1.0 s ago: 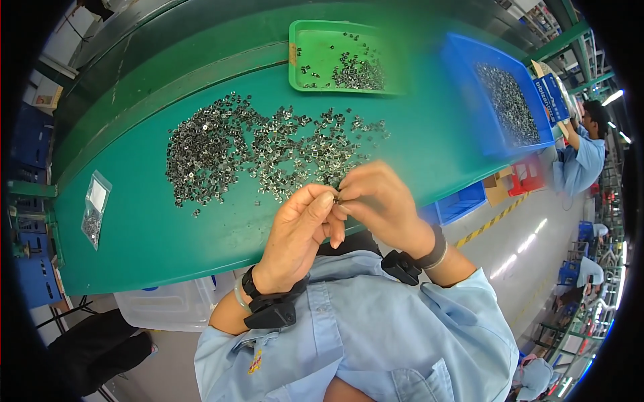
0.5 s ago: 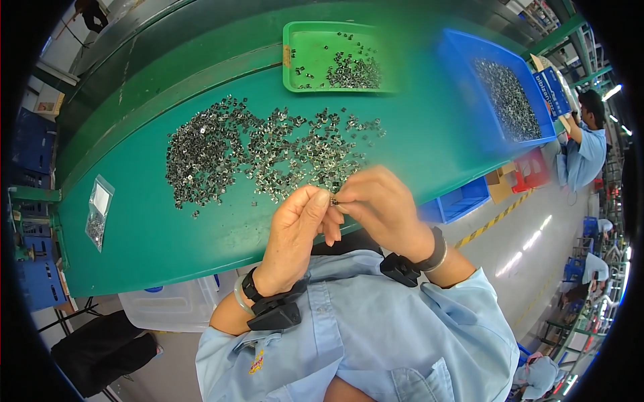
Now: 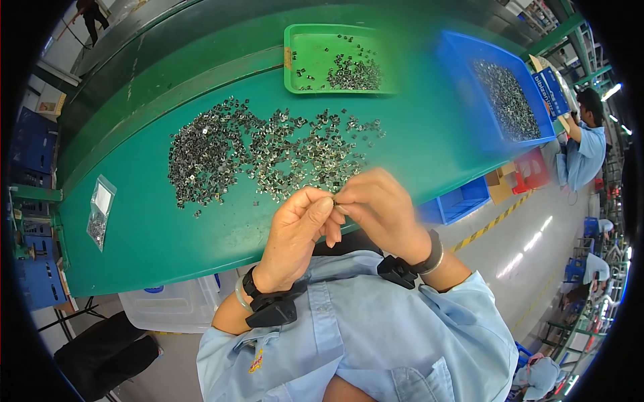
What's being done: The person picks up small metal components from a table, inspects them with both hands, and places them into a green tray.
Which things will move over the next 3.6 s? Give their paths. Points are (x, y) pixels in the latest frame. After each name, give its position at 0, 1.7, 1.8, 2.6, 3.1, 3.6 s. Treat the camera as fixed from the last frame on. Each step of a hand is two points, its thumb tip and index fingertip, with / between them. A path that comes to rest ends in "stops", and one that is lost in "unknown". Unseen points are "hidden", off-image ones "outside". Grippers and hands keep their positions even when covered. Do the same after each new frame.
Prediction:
small dark metal component: hidden hidden hidden (379, 136) (387, 136) (340, 173)
left hand: (324, 201)/(334, 205) (328, 198)/(336, 205) (327, 197)/(336, 205) (325, 205)/(340, 205) (327, 204)/(341, 204) (334, 187)/(342, 184)

